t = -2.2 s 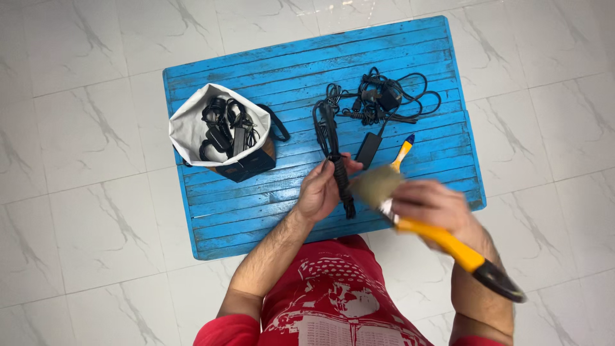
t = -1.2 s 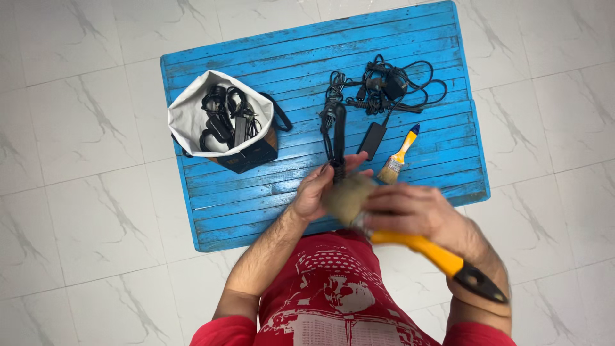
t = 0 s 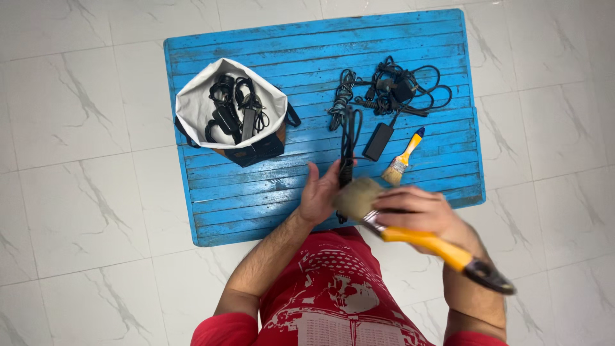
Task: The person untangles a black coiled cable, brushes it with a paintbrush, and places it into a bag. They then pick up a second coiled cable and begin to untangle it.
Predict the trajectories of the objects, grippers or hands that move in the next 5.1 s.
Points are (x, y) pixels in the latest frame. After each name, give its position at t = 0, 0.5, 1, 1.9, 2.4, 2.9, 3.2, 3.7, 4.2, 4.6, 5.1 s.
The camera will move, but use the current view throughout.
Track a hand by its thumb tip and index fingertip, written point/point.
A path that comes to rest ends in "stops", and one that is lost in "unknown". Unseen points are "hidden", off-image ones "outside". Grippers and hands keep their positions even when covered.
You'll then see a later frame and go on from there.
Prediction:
black coiled cable: (347, 166) (338, 158) (331, 161) (221, 148) (241, 127) (246, 124) stops
large yellow-handled paintbrush: (413, 235) (406, 207) (392, 205) (323, 175) (321, 177) (319, 175) (315, 180) (300, 195) (305, 174) (311, 170) (311, 170)
small yellow-handled paintbrush: (404, 157) (404, 157) (404, 157) (404, 157) (404, 157) (404, 157) (392, 170) (350, 203) (329, 173) stops
left hand: (309, 165)/(352, 159) (338, 163)/(343, 159) (336, 163)/(338, 161) (231, 131)/(221, 130) (243, 112)/(237, 114) (257, 145)/(246, 135) (321, 192)/(304, 173) (321, 207)/(304, 192) (322, 190)/(308, 174) (322, 192)/(311, 174) (317, 168)/(307, 160)
right hand: (395, 231)/(383, 209) (381, 206)/(392, 183) (378, 209)/(379, 188) (320, 181)/(324, 172) (318, 184)/(326, 174) (326, 184)/(333, 173) (375, 180)/(397, 166) (352, 220)/(354, 198) (328, 176)/(335, 161) (336, 128)/(346, 122) (335, 135)/(337, 128)

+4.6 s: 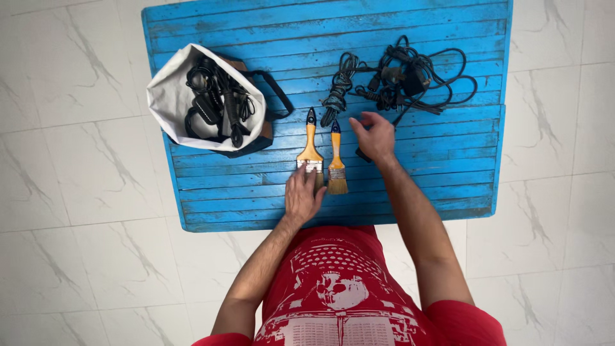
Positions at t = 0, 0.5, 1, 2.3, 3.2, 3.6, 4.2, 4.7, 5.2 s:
blue and black coiled cable: (339, 89) (352, 103) (344, 172) (370, 259) (354, 234) (347, 208) (348, 224) (346, 227) (347, 210)
left hand: (324, 189)/(314, 168) (321, 164)/(312, 150) (343, 191)/(350, 164) (340, 225)/(360, 196) (340, 225)/(336, 196) (342, 206)/(333, 173) (326, 202)/(347, 177) (327, 201)/(340, 180) (328, 200)/(339, 174)
right hand: (350, 118)/(365, 109) (349, 123)/(355, 112) (372, 179)/(386, 149) (418, 251)/(422, 231) (372, 220)/(407, 203) (414, 216)/(421, 210) (402, 188)/(404, 183) (412, 207)/(416, 188) (369, 211)/(388, 175)

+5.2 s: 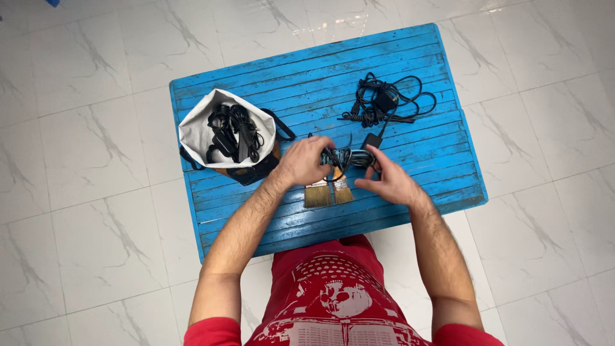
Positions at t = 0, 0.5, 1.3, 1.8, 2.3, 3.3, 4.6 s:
blue and black coiled cable: (344, 158) (357, 166) (377, 121) (351, 138) (364, 144) (407, 133) (466, 104)
left hand: (328, 168)/(332, 145) (354, 182)/(357, 146) (334, 154)/(341, 147) (367, 166)/(365, 134) (375, 162)/(357, 166) (313, 148)/(307, 128) (282, 133)/(279, 142)
right hand: (366, 186)/(372, 154) (367, 160)/(369, 157) (434, 124)/(418, 130) (391, 139)/(393, 135) (382, 151)/(387, 140) (459, 136)/(459, 130) (515, 127)/(519, 125)

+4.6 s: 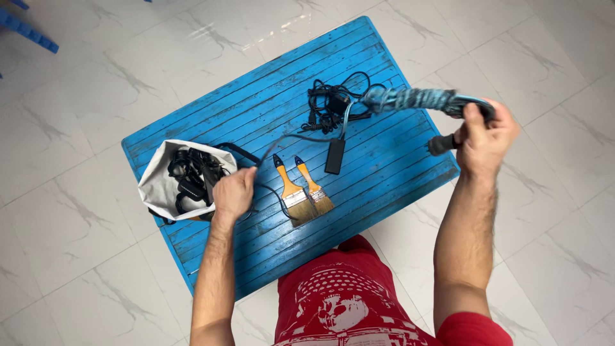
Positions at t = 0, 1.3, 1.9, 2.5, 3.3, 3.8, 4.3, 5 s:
blue and black coiled cable: (418, 99) (356, 129) (336, 176) (326, 168) (329, 170) (329, 172) (336, 179) (336, 163)
left hand: (254, 169)/(253, 177) (309, 204)/(309, 203) (327, 192)/(325, 171) (328, 183)/(333, 177) (314, 195)/(326, 169) (312, 190)/(325, 171) (330, 197)/(334, 175) (331, 177)/(336, 160)
right hand: (469, 110)/(471, 107) (380, 127)/(381, 119) (359, 164)/(356, 159) (345, 150)/(343, 125) (354, 155)/(347, 135) (356, 160)/(351, 138) (354, 154)/(344, 138) (341, 161)/(370, 123)

